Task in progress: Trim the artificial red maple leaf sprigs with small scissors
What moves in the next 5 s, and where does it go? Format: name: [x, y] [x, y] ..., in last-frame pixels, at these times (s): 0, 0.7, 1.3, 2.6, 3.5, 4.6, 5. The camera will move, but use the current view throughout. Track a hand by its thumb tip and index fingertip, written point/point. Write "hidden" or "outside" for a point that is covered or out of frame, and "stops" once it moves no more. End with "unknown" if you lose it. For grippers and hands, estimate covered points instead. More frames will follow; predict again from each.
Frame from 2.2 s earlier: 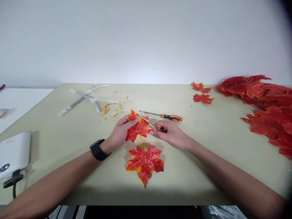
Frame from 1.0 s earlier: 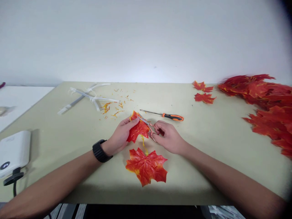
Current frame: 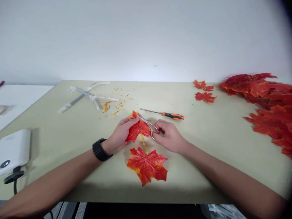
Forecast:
red two-leaf maple sprig: [146, 147] [145, 147] [146, 147] [159, 147] [154, 143] [152, 143] [145, 141]
small metal scissors: [148, 124] [148, 123] [152, 120] [156, 121] [165, 111] [152, 122] [156, 122]
right hand: [153, 133]/[161, 134] [154, 133]/[161, 136] [156, 128]/[163, 133] [152, 126]/[159, 134] [161, 115]/[158, 121] [152, 131]/[164, 134] [155, 132]/[168, 135]

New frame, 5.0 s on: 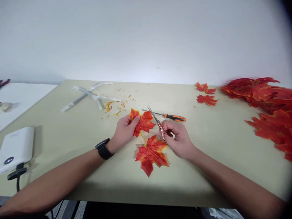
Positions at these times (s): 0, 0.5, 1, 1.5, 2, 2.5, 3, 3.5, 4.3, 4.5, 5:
red two-leaf maple sprig: [146, 142] [147, 143] [144, 145] [142, 146] [141, 147] [141, 147] [140, 147] [138, 148] stops
left hand: [142, 115]/[141, 123] [144, 118]/[142, 123] [143, 118]/[142, 123] [143, 118]/[141, 125] [142, 120]/[140, 125] [144, 122]/[141, 129] [144, 123]/[140, 130] [144, 123]/[143, 126] [145, 124]/[142, 128] stops
right hand: [158, 133]/[170, 137] [158, 132]/[164, 135] [158, 132]/[167, 133] [158, 133]/[169, 134] [158, 133]/[168, 133] [160, 133]/[170, 132] stops

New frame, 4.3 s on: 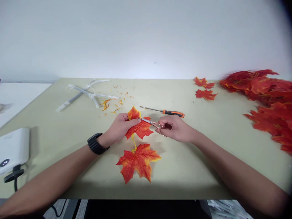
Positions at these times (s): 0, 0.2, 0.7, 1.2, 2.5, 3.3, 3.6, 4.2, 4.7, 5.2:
red two-leaf maple sprig: [136, 145] [136, 145] [137, 145] [137, 146] [138, 147] [139, 147] [140, 147] [141, 147] [143, 145] [143, 146]
right hand: [159, 130]/[170, 129] [159, 131]/[169, 130] [158, 131]/[170, 130] [159, 132]/[169, 131] [157, 132]/[167, 131] [158, 132]/[168, 131] [157, 131]/[167, 131] stops

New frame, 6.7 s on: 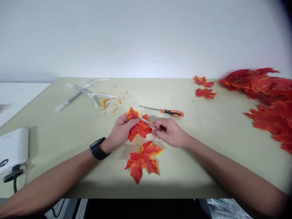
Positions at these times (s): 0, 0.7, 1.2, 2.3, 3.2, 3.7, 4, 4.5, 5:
right hand: [154, 131]/[164, 130] [153, 133]/[161, 135] [152, 133]/[159, 136] stops

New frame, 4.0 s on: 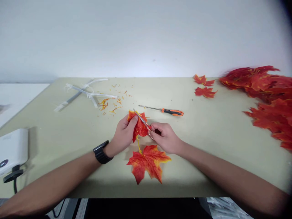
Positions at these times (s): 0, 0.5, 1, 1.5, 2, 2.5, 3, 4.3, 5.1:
red two-leaf maple sprig: [140, 147] [140, 148] [141, 148] [149, 136] [148, 137] [138, 143] [135, 145] [137, 142] [137, 143]
small metal scissors: [146, 125] [147, 125] [146, 123] [158, 113] [161, 109] [153, 118] [149, 122] [150, 119] [149, 119]
left hand: [137, 115]/[137, 125] [138, 116]/[137, 125] [139, 117]/[137, 125] [138, 114]/[137, 117] [139, 113]/[136, 119] [137, 113]/[135, 119] [137, 114]/[135, 120] [137, 112]/[133, 119] [138, 111]/[136, 119]
right hand: [150, 133]/[157, 136] [150, 133]/[157, 137] [149, 131]/[157, 136] [155, 118]/[165, 125] [159, 115]/[167, 122] [153, 124]/[164, 128] [151, 128]/[161, 131] stops

